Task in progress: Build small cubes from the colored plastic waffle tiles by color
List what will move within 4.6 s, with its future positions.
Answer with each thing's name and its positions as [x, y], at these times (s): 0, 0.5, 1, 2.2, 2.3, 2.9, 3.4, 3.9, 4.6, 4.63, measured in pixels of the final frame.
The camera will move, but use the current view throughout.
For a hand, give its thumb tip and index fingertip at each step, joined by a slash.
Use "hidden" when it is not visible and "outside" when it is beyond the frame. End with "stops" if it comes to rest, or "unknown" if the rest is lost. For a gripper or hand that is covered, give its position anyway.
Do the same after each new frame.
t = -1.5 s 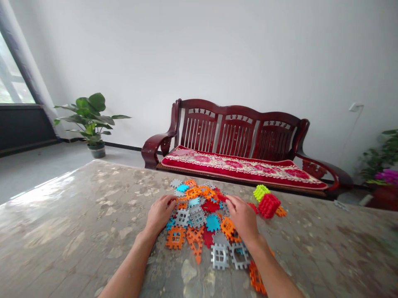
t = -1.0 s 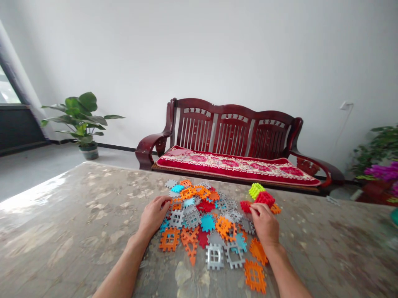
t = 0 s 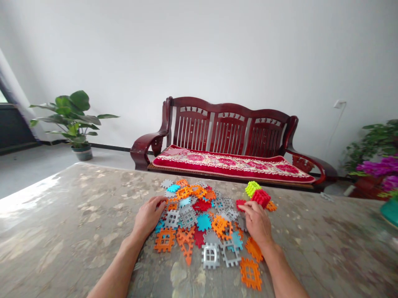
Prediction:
right hand: [248, 211]/[239, 207] [252, 214]/[240, 209] [251, 215]/[239, 210] [245, 205]/[236, 196] [244, 204]/[235, 197] [246, 206]/[238, 199] [221, 207]/[214, 203] [204, 212]/[198, 206] [210, 207]/[208, 208] [210, 207]/[207, 208]

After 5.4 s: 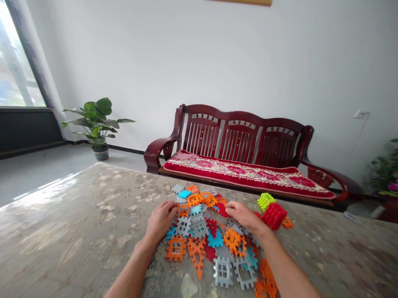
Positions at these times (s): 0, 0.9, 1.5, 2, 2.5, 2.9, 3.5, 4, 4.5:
dark red solid waffle tile: [222, 209] [227, 212] [254, 217] [252, 216] [256, 218] stops
dark red solid waffle tile: [210, 251] [210, 251] [210, 251] [210, 251] [210, 251] [210, 251] [211, 247] [213, 242] [211, 241]
dark red open-frame waffle tile: [212, 226] [212, 226] [212, 226] [212, 226] [212, 226] [212, 221] [214, 215] stops
turquoise solid waffle tile: [215, 239] [215, 239] [215, 239] [215, 239] [215, 239] [214, 234] [220, 224] stops
right hand: [226, 211]/[226, 215] [230, 219]/[228, 207] [260, 226]/[248, 207] [260, 224]/[248, 213] [217, 234]/[214, 216] [220, 233]/[213, 225] [210, 256]/[212, 242] [220, 240]/[214, 230] [213, 249]/[211, 233]

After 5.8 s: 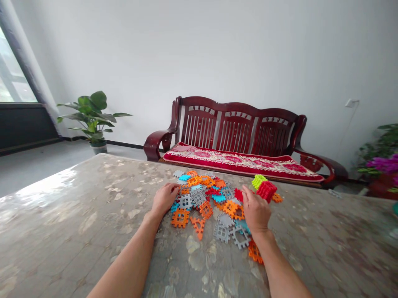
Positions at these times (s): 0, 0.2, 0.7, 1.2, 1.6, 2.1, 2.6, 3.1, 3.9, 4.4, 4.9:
dark red solid waffle tile: [239, 195] [231, 202] [230, 202] [229, 201] [226, 201] [221, 201] [220, 198] [232, 191] [247, 193] stops
right hand: [243, 193]/[242, 188] [240, 196]/[237, 191] [231, 206]/[227, 195] [230, 206]/[227, 198] [229, 207]/[221, 195] [221, 207]/[218, 194] [221, 205]/[218, 196] [231, 196]/[229, 184] [252, 196]/[243, 186] stops

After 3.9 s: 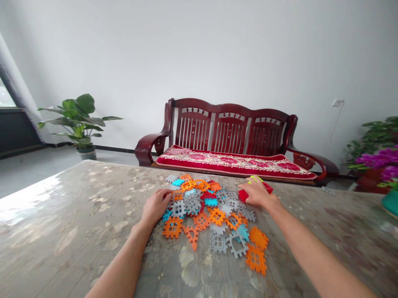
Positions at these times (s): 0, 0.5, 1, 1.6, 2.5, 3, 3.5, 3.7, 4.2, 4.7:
dark red open-frame waffle tile: [208, 196] [208, 196] [208, 196] [204, 197] [208, 201] [213, 205] [212, 200] [243, 187] [268, 181] [266, 186]
right hand: [248, 198]/[239, 188] [250, 199]/[239, 187] [248, 199]/[239, 188] [204, 208]/[203, 210] [218, 208]/[215, 210] [226, 206]/[221, 198] [217, 206]/[217, 196] [241, 192]/[244, 180] [265, 183]/[271, 179] [264, 187]/[269, 180]

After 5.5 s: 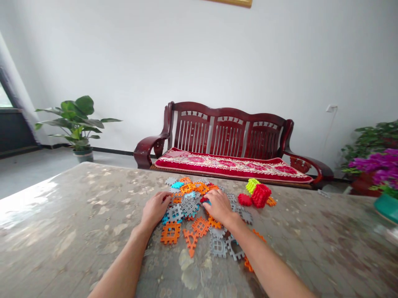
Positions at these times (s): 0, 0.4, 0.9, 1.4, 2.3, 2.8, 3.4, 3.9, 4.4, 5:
dark red solid waffle tile: hidden hidden hidden hidden [167, 201] [165, 203] [165, 200] [169, 191] [173, 199] [174, 200]
orange window waffle tile: [170, 233] [170, 233] [181, 235] [186, 244] stops
left hand: [169, 196]/[172, 196] [169, 197]/[172, 196] [169, 197]/[172, 195] [168, 198]/[173, 196] [159, 197]/[161, 198] [163, 211]/[164, 200] [164, 204]/[164, 201] [167, 198]/[168, 194] [166, 202]/[168, 198] [167, 208]/[167, 203]
right hand: [205, 204]/[204, 200] [206, 197]/[205, 201] [195, 217]/[185, 207] [213, 204]/[212, 192] [199, 222]/[193, 217] [201, 236]/[194, 228] [202, 236]/[193, 234] stops

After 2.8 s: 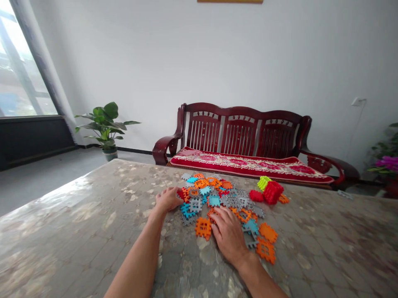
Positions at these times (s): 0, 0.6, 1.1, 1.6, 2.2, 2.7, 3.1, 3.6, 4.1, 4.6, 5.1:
dark red solid waffle tile: [182, 195] [182, 192] [185, 184] [189, 192] [190, 192] [191, 190] [193, 189] [191, 193] [189, 192] [189, 187] [203, 187]
left hand: [181, 201]/[181, 192] [181, 196]/[181, 193] [184, 190]/[185, 187] [183, 194]/[184, 191] [184, 199]/[183, 195] [185, 197]/[186, 190] [190, 190]/[189, 187] [181, 183]/[182, 176] [189, 196]/[188, 189] [191, 195]/[190, 186] [198, 189]/[200, 189]
right hand: [215, 224]/[209, 217] [216, 224]/[208, 222] [216, 224]/[207, 222] [217, 224]/[208, 222] [216, 224]/[206, 223] [216, 225]/[206, 223] [216, 225]/[206, 223] [213, 226]/[205, 221] [205, 232]/[202, 222] [206, 231]/[201, 223] [217, 215]/[214, 207]

